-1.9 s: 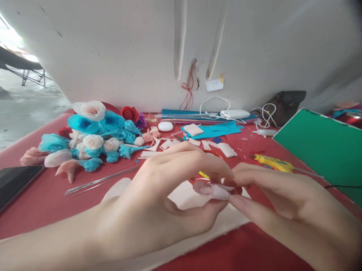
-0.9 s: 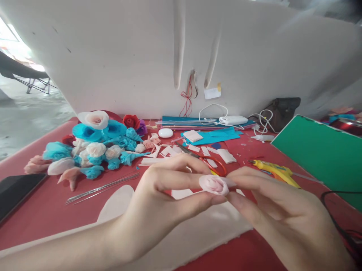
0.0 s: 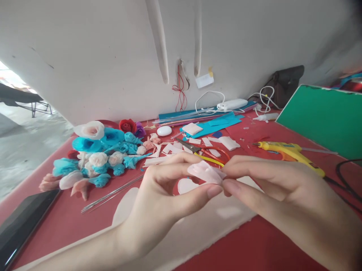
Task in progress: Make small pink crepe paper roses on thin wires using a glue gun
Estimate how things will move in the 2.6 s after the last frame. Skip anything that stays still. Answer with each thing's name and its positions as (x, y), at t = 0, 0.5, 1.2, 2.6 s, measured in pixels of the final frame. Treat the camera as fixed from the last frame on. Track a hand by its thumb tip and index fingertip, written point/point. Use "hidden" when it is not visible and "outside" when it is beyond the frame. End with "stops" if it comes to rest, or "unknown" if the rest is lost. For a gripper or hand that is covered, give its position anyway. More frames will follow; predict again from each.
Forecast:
pink crepe paper rosebud on wire: (206, 173) (205, 171) (214, 191) (203, 172)
left hand: (223, 186)/(225, 188) (218, 182)/(223, 184) (220, 198)/(231, 194) (211, 176)/(211, 174)
right hand: (221, 179)/(212, 190) (217, 186)/(212, 193) (232, 189)/(232, 203) (257, 146)/(260, 148)

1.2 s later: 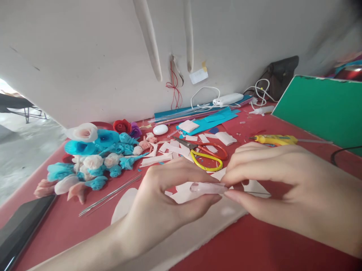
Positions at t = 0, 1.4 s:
pink crepe paper rosebud on wire: (208, 188) (198, 170)
left hand: (214, 194)/(225, 190) (206, 173)/(206, 171)
right hand: (225, 185)/(226, 199) (251, 139)/(254, 142)

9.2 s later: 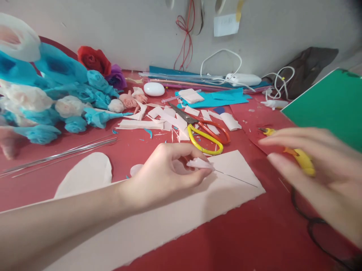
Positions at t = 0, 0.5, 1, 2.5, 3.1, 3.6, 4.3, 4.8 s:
pink crepe paper rosebud on wire: (200, 163) (201, 165) (203, 167) (205, 170) (205, 173) (203, 171) (203, 170) (203, 166)
left hand: (209, 169)/(206, 172) (209, 172)/(210, 175) (211, 174)/(211, 176) (212, 179)/(214, 167) (209, 180)/(213, 156) (206, 178)/(214, 152) (208, 178)/(214, 153) (207, 172)/(211, 151)
right hand: (272, 156)/(263, 147) (219, 174)/(215, 168) (219, 171)/(219, 172) (224, 180)/(218, 174) (223, 194)/(219, 177) (221, 177)/(213, 168) (220, 171)/(213, 168) (223, 176)/(229, 170)

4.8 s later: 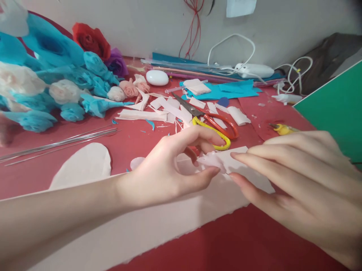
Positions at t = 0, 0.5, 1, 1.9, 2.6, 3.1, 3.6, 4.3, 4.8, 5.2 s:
left hand: (216, 167)/(221, 145) (216, 168)/(223, 143) (219, 166)/(225, 144) (217, 170)/(223, 140) (218, 167)/(221, 143) (215, 162)/(218, 137) (215, 164)/(219, 140) (215, 164)/(222, 144) stops
right hand: (235, 173)/(242, 166) (230, 167)/(226, 166) (234, 172)/(228, 171) (235, 176)/(233, 161) (240, 178)/(231, 166) (243, 180)/(237, 160) (249, 153)/(240, 144) (242, 161)/(241, 149) (253, 158)/(242, 163) (247, 157)/(241, 149)

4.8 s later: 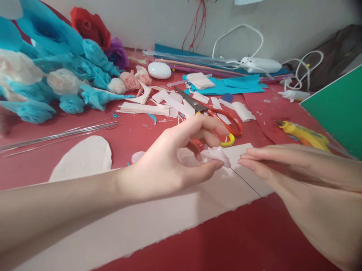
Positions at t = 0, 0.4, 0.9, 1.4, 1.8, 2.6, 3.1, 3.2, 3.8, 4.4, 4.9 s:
left hand: (220, 162)/(227, 139) (218, 162)/(226, 139) (224, 163)/(227, 140) (222, 164)/(227, 142) (223, 168)/(228, 144) (219, 167)/(226, 143) (224, 168)/(228, 144) stops
right hand: (261, 153)/(248, 159) (254, 153)/(248, 144) (235, 166)/(244, 152) (237, 167)/(251, 155) (236, 166)/(248, 156) (252, 154)/(239, 154) (235, 167)/(237, 157) (233, 166)/(235, 157) (249, 158)/(246, 150) (238, 164)/(233, 158) (238, 168)/(234, 162)

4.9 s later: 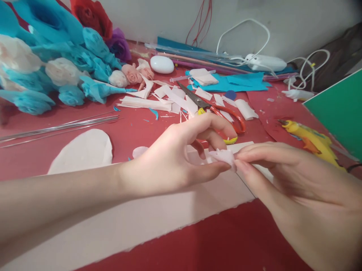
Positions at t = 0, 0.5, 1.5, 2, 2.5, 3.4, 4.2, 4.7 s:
right hand: (242, 165)/(239, 159) (247, 159)/(244, 152) (250, 146)/(245, 139) (253, 136)/(248, 128) (248, 144)/(246, 129) (246, 152)/(252, 144) (267, 136)/(266, 154) (259, 133)/(254, 158)

